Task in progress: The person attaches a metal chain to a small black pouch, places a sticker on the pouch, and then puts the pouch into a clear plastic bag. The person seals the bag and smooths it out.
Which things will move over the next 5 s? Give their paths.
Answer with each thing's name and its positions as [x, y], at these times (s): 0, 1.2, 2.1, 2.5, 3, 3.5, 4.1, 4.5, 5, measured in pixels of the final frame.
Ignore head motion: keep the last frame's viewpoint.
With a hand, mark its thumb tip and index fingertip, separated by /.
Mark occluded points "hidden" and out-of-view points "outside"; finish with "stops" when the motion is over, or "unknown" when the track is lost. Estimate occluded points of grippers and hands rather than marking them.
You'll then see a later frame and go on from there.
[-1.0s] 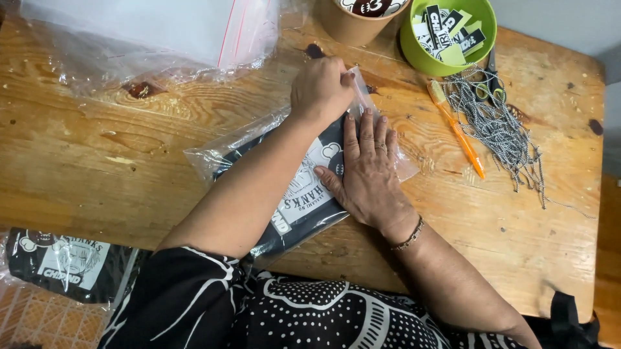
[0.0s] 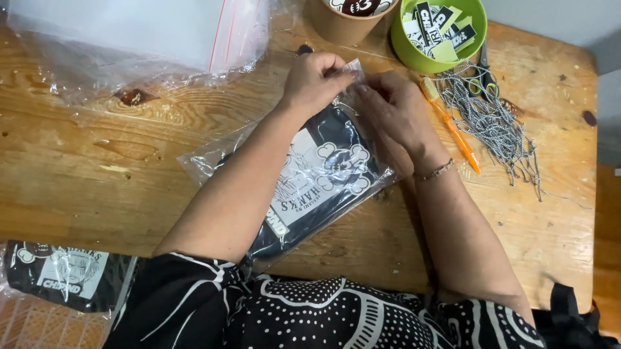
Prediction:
left hand: [357, 75]/[349, 82] [356, 78]/[348, 83] [357, 76]/[349, 80] [352, 73]/[344, 82] [351, 72]/[340, 83] [350, 73]/[337, 83] [355, 68]/[345, 82] [385, 98]/[356, 126] [381, 116]/[356, 78]
right hand: [359, 89]/[358, 84] [361, 98]/[365, 110] [374, 118]/[383, 129] [379, 130]/[399, 145] [388, 141]/[408, 157] [395, 155]/[421, 171] [411, 138]/[413, 132] [367, 128]/[375, 100] [364, 133]/[375, 118]

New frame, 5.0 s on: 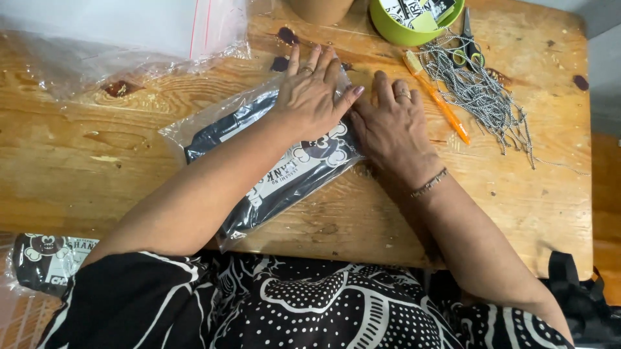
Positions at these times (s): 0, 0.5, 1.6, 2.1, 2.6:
clear zip bag containing black printed pouch: [274, 153] [271, 137] stops
left hand: [363, 90]/[338, 57] [359, 105]/[355, 66] [287, 151]/[275, 108] [288, 152]/[276, 109] [292, 146]/[277, 103]
right hand: [347, 109]/[359, 94] [368, 180]/[369, 151] [269, 135]/[290, 89] [269, 134]/[290, 90] [273, 133]/[290, 88]

